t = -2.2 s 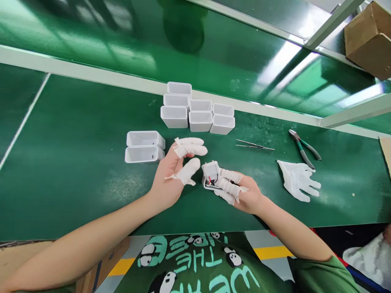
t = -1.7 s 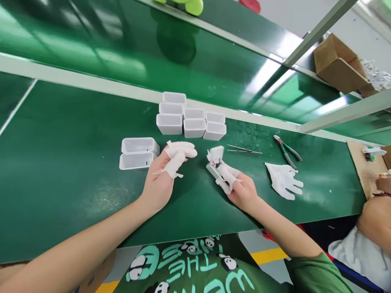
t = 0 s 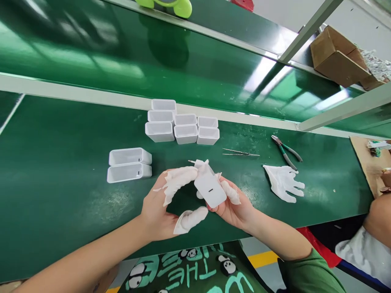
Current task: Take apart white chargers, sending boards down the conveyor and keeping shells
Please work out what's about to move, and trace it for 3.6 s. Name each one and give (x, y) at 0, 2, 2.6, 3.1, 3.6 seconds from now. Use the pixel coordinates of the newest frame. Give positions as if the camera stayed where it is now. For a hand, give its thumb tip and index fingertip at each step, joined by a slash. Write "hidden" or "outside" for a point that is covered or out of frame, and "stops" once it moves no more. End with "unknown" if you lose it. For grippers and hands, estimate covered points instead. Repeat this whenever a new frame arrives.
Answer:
white charger with plug cap: (209, 186) (205, 193) (203, 195) (205, 200) (202, 170)
left hand: (207, 208)/(201, 174) (205, 216)/(203, 181) (207, 218)/(207, 180) unknown
right hand: (221, 181)/(207, 181) (216, 211)/(213, 192) (212, 195)/(200, 178) (213, 202)/(200, 181) (212, 190)/(205, 183)

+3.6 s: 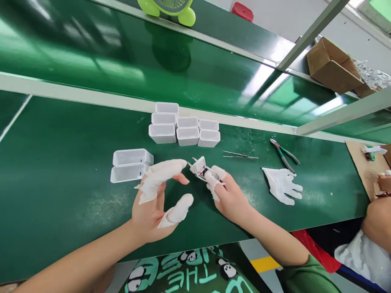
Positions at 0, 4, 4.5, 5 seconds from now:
left hand: (185, 191)/(184, 168) outside unknown

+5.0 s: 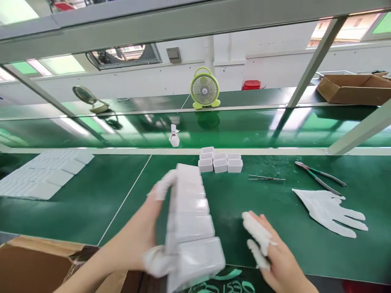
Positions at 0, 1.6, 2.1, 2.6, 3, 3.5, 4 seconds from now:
row of white charger shells: hidden (214, 186) (213, 207) (212, 212) (212, 215) (251, 204) (242, 182)
right hand: (261, 250)/(245, 239) (269, 220)/(261, 201) unknown

